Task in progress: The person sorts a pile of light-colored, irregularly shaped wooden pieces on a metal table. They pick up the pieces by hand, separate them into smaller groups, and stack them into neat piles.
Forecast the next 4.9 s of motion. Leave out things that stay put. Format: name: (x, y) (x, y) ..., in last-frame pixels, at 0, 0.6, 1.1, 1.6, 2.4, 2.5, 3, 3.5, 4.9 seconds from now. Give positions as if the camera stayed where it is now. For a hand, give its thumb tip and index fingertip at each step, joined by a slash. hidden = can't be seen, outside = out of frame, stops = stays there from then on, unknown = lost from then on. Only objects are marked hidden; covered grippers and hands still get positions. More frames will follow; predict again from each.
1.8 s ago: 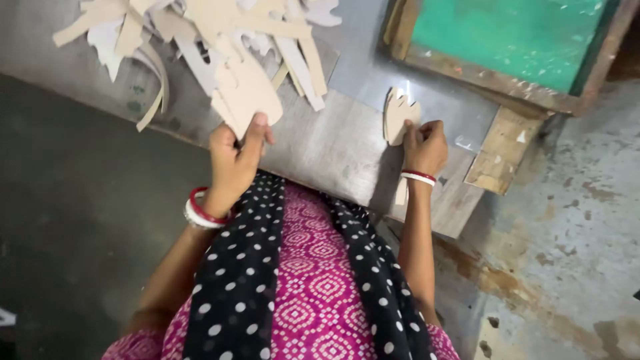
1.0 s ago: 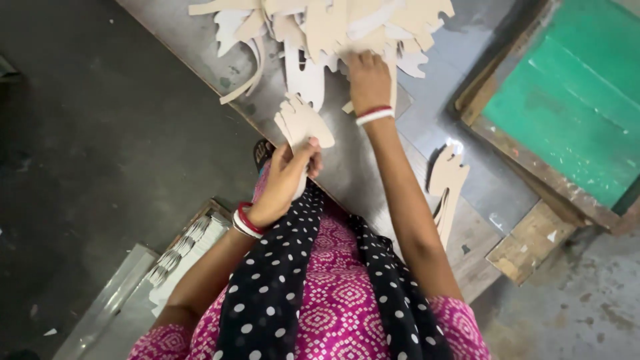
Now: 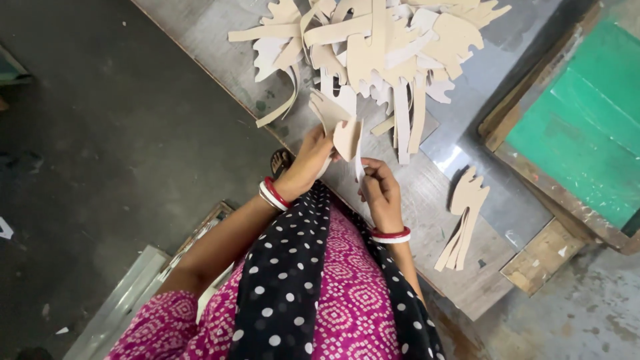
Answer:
bunch of beige cut-out pieces: (328, 112) (337, 126) (354, 142) (365, 140) (351, 149) (353, 148) (359, 158) (360, 162) (378, 130)
beige notched cut-out piece: (348, 140) (345, 166) (368, 184) (383, 188) (380, 211) (383, 211) (388, 220) (391, 222) (484, 199)
left hand: (337, 128)/(346, 132) (350, 152)/(356, 150) (367, 178)/(365, 179) (373, 186)/(379, 173) (375, 200)/(378, 180) (377, 205)/(384, 181) (376, 211)/(385, 180) (380, 203)/(385, 197) (402, 158)/(395, 163)
right hand: (367, 178)/(361, 163) (368, 172)/(354, 176) (384, 183)/(379, 174) (377, 191)/(399, 167) (375, 203)/(388, 186) (379, 207)/(388, 192) (382, 217)/(387, 202) (385, 212)/(387, 214) (470, 201)/(479, 200)

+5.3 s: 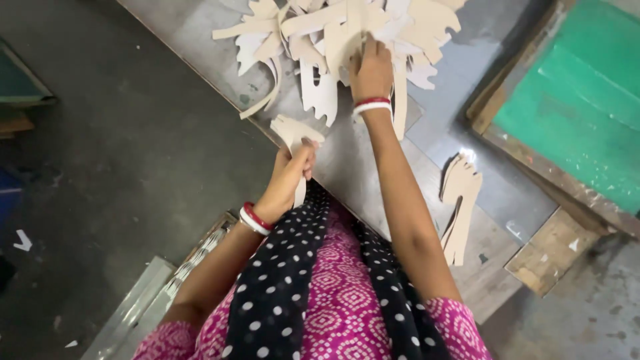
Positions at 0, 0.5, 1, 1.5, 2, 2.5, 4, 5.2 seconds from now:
bunch of beige cut-out pieces: (296, 133) (211, 110) (230, 95) (213, 97) (228, 112) (190, 109) (286, 111) (290, 109)
pale cut-out piece with curled strap: (251, 50) (251, 50) (251, 50) (257, 91) (228, 106) hidden hidden hidden
pale notched cut-out piece: hidden hidden hidden (239, 63) (239, 63) (272, 71) hidden hidden
white notched cut-out piece: (319, 95) (319, 95) (319, 95) (319, 95) (319, 95) (319, 95) (339, 114) (288, 114)
left hand: (310, 140)/(315, 151) (235, 110)/(251, 118) (249, 95)/(265, 107) (226, 98)/(243, 113) (237, 122)/(264, 124) (198, 113)/(215, 117) (285, 112)/(282, 140) (293, 120)/(315, 134)
right hand: (353, 55)/(364, 36) (375, 59)/(372, 56) (275, 143)/(270, 111) (278, 122)/(284, 107) (255, 162)/(250, 154) (310, 97)/(308, 82) (359, 155)/(377, 151) (327, 134)/(329, 118)

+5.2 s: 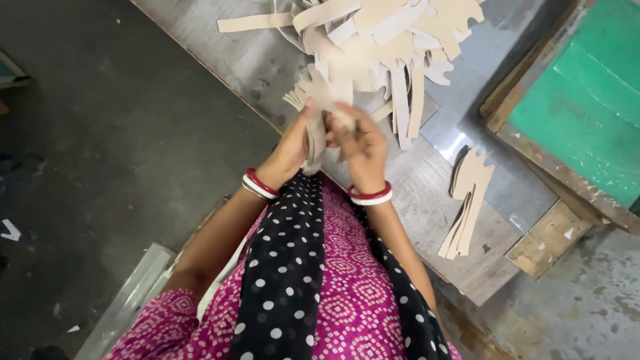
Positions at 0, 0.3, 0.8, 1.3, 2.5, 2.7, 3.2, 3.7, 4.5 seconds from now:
bunch of beige cut-out pieces: (308, 95) (283, 78) (234, 71) (329, 104) (221, 72) (247, 77) (267, 80) (304, 82) (296, 88)
white notched cut-out piece: (322, 98) (280, 70) hidden hidden hidden hidden hidden hidden hidden
pale notched cut-out piece: hidden (332, 95) (313, 111) (340, 93) hidden hidden hidden hidden hidden
beige notched cut-out piece: hidden hidden hidden hidden (375, 134) (383, 107) (393, 98) (397, 94) (388, 95)
left hand: (311, 106)/(332, 121) (291, 92)/(307, 108) (247, 83)/(260, 92) (316, 107)/(348, 132) (237, 81)/(247, 92) (261, 84)/(267, 96) (281, 91)/(288, 102) (315, 97)/(321, 106) (309, 105)/(319, 113)
right hand: (348, 121)/(351, 104) (321, 143)/(309, 135) (330, 120)/(325, 110) (359, 97)/(358, 98) (405, 115)/(402, 107) (395, 98)/(397, 90) (366, 119)/(382, 106) (386, 132)/(383, 119) (379, 126)/(385, 119)

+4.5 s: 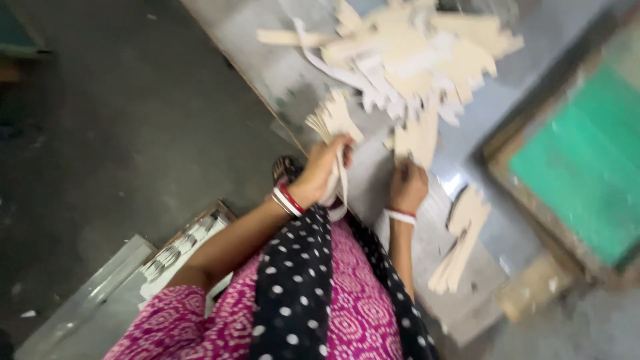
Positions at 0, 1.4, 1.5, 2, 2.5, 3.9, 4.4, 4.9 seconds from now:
bunch of beige cut-out pieces: (335, 118) (352, 112) (346, 106) (361, 116) (319, 84) (341, 81) (334, 77) (334, 78)
beige notched cut-out piece: (414, 139) (385, 136) (396, 141) (376, 122) hidden hidden hidden hidden
left hand: (344, 136)/(352, 145) (364, 130)/(368, 111) (362, 121)/(370, 133) (366, 127)/(376, 145) (337, 98)/(340, 110) (353, 93)/(369, 101) (349, 100)/(367, 104) (341, 92)/(361, 94)
right hand: (400, 165)/(406, 160) (383, 151)/(406, 135) (410, 141)/(442, 139) (359, 160)/(365, 142) (399, 156)/(407, 150) (356, 147)/(368, 136) (356, 145)/(366, 135) (347, 146)/(360, 138)

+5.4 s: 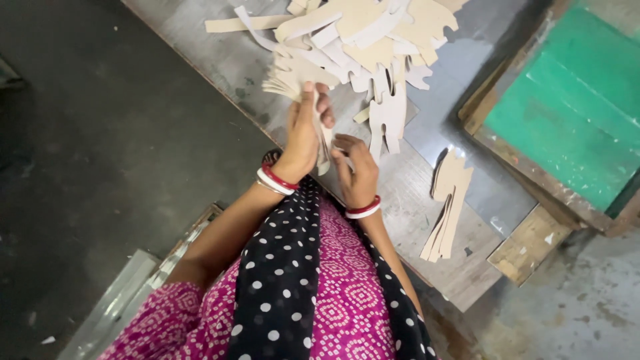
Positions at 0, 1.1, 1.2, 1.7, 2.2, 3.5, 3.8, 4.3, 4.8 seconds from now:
bunch of beige cut-out pieces: (298, 76) (430, 145) (447, 155) (493, 146) (503, 149) (248, 160) (245, 159) (241, 148) (246, 148)
pale notched cut-out piece: (388, 112) (452, 208) (465, 220) (508, 205) (493, 196) (489, 238) stops
loose handful of beige cut-outs: hidden hidden hidden hidden hidden (396, 45) (400, 49) (385, 27) (352, 22)
left hand: (306, 86)/(326, 92) (441, 208)/(428, 181) (454, 208)/(451, 184) (495, 192)/(484, 165) (479, 182)/(479, 164) (271, 172)/(277, 183) (266, 170)/(271, 185) (265, 160)/(271, 169) (267, 160)/(272, 170)
right hand: (333, 152)/(338, 145) (431, 231)/(429, 233) (435, 235)/(429, 237) (483, 211)/(482, 210) (471, 218)/(479, 228) (385, 50)/(395, 64) (398, 51)/(434, 68) (375, 27)/(400, 41) (332, 47)/(372, 23)

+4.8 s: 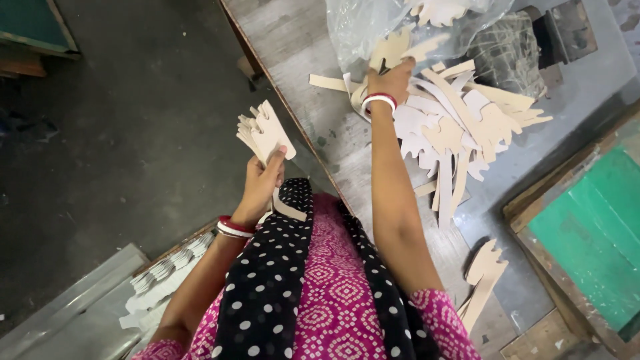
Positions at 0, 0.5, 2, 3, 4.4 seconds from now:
bunch of beige cut-out pieces: (265, 133) (300, 124) (360, 140) (343, 112) (366, 133)
loose handful of beige cut-outs: (395, 52) (488, 118) hidden hidden hidden
beige notched cut-out piece: hidden hidden (436, 143) (485, 251) (485, 251)
beige notched cut-out piece: hidden hidden hidden (438, 167) (459, 174)
left hand: (281, 150)/(283, 161) (314, 145)/(308, 162) (373, 152)/(377, 165) (350, 128)/(351, 136) (368, 150)/(375, 160)
right hand: (370, 69)/(413, 58) (459, 150)/(478, 135) (417, 175)/(419, 161) (509, 280)/(512, 273) (450, 201)/(457, 194)

